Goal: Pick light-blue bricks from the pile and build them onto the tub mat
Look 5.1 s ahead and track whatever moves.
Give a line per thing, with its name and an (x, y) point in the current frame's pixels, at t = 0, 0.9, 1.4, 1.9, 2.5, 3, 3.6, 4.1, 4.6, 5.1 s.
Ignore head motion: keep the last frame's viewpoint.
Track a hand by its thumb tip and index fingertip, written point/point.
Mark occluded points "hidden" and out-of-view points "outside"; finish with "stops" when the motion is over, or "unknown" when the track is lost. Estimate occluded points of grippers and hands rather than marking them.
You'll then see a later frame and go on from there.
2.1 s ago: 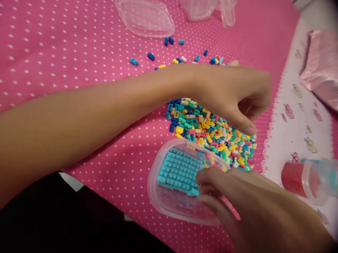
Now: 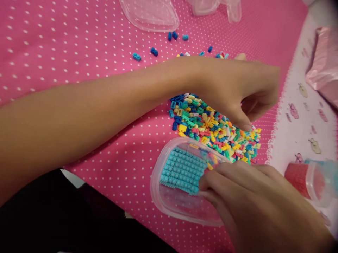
small light-blue brick: (198, 191) (205, 184) (205, 184) (205, 184) (205, 184) (205, 184) (205, 184) (205, 184) hidden hidden
small light-blue brick: hidden hidden hidden hidden hidden hidden (265, 106) (237, 145) (204, 189) (203, 187)
left hand: (247, 131)/(241, 125) (234, 89)/(233, 92) (223, 92)/(226, 87) (222, 93)/(222, 92) (236, 109)/(226, 112) (223, 106)/(228, 117) (238, 108)/(239, 108) (240, 107)/(243, 110) (240, 101)/(238, 109) (241, 98)/(242, 108)
right hand: (215, 189)/(209, 201) (300, 130)/(304, 135) (249, 105)/(246, 97) (230, 105)/(230, 103) (230, 104)/(230, 101) (239, 109)/(232, 107) (266, 105)/(263, 109) (253, 189)/(223, 190) (227, 192)/(209, 191) (224, 188)/(210, 191)

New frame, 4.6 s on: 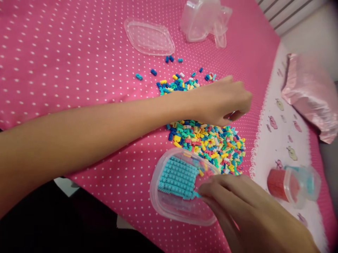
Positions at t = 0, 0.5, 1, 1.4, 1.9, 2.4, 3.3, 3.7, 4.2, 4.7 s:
small light-blue brick: (197, 195) (196, 193) (195, 195) (196, 194) (197, 194) (198, 192) (199, 184) (199, 184) (199, 184) hidden
left hand: (227, 116)/(225, 123) (227, 114)/(229, 122) (226, 116)/(227, 122) (226, 116)/(228, 123) (229, 115)/(231, 122) (227, 116)/(229, 123) (224, 120)/(225, 125) (222, 121)/(229, 123) (243, 135)/(247, 126) unknown
right hand: (217, 197)/(202, 196) (214, 193)/(202, 196) (215, 195)/(204, 202) (216, 190)/(206, 196) (213, 194)/(206, 200) (223, 193)/(209, 195) (249, 150)/(247, 149) (234, 128)/(233, 122) (238, 134)/(239, 133) (245, 133)/(243, 129)

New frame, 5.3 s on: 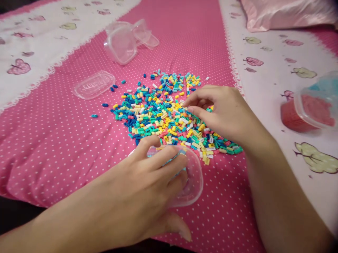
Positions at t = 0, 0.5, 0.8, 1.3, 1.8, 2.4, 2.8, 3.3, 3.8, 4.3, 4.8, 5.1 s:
left hand: (200, 232)/(184, 191) (200, 222)/(180, 192) (198, 223)/(183, 191) (195, 218)/(186, 189) (199, 214)/(186, 188) (195, 205)/(182, 190) (198, 221)/(181, 189) (202, 236)/(186, 185) unknown
right hand: (189, 109)/(182, 109) (187, 110)/(180, 111) (188, 110)/(180, 111) (189, 111)/(180, 111) (188, 111)/(180, 113) (187, 113)/(180, 114) (188, 111)/(180, 113) (190, 108)/(179, 111) (187, 110)/(181, 113) (206, 105)/(190, 117) (187, 165)/(185, 168) (187, 161)/(184, 172)

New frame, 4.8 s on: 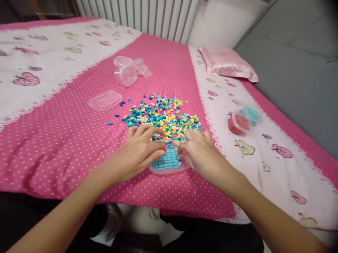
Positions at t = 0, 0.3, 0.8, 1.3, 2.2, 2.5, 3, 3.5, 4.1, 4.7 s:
left hand: (168, 154)/(166, 153) (168, 162)/(167, 158) (169, 163)/(165, 161) (177, 156)/(172, 158) (180, 158)/(175, 158) (181, 157)/(174, 157) (181, 157)/(173, 158) (182, 156)/(174, 157) (182, 157)/(173, 159) (182, 155)/(175, 155)
right hand: (181, 152)/(179, 155) (181, 149)/(179, 157) (181, 148)/(180, 153) (189, 148)/(188, 150) (183, 147)/(183, 152) (183, 146)/(182, 151) (185, 146)/(184, 152) (186, 147)/(183, 151) (191, 149)/(184, 152) (193, 157)/(188, 161)

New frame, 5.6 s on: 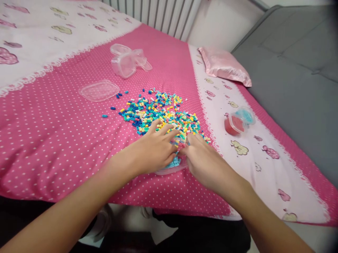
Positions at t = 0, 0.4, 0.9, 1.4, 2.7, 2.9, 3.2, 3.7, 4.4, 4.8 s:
small light-blue brick: hidden hidden hidden hidden (185, 153) (186, 155) (186, 156) (184, 156) (200, 146) (189, 147)
left hand: (177, 154)/(173, 152) (177, 153)/(174, 151) (176, 154)/(174, 151) (175, 155)/(176, 151) (176, 152)/(178, 153) (175, 152)/(177, 153) (176, 151)/(177, 153) (176, 152)/(179, 150) (176, 151)/(178, 151) (174, 147)/(177, 146)
right hand: (190, 153)/(182, 158) (187, 148)/(183, 151) (183, 144)/(181, 150) (189, 147)/(183, 150) (191, 150)/(186, 150) (191, 153)/(187, 152) (192, 153)/(188, 153) (190, 154)/(188, 154) (201, 148)/(197, 147) (192, 144)/(187, 145)

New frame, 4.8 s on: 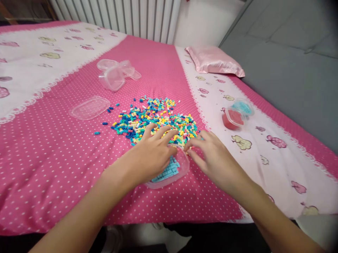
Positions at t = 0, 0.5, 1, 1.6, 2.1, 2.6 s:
left hand: (171, 154)/(175, 153) (169, 157)/(171, 156) (171, 158)/(172, 158) (171, 158)/(169, 158) (171, 158)/(169, 160) (170, 157)/(170, 157)
right hand: (189, 149)/(184, 150) (183, 152)/(179, 159) (184, 153)/(179, 159) (178, 149)/(177, 157) (178, 151)/(177, 159) (183, 153)/(178, 158)

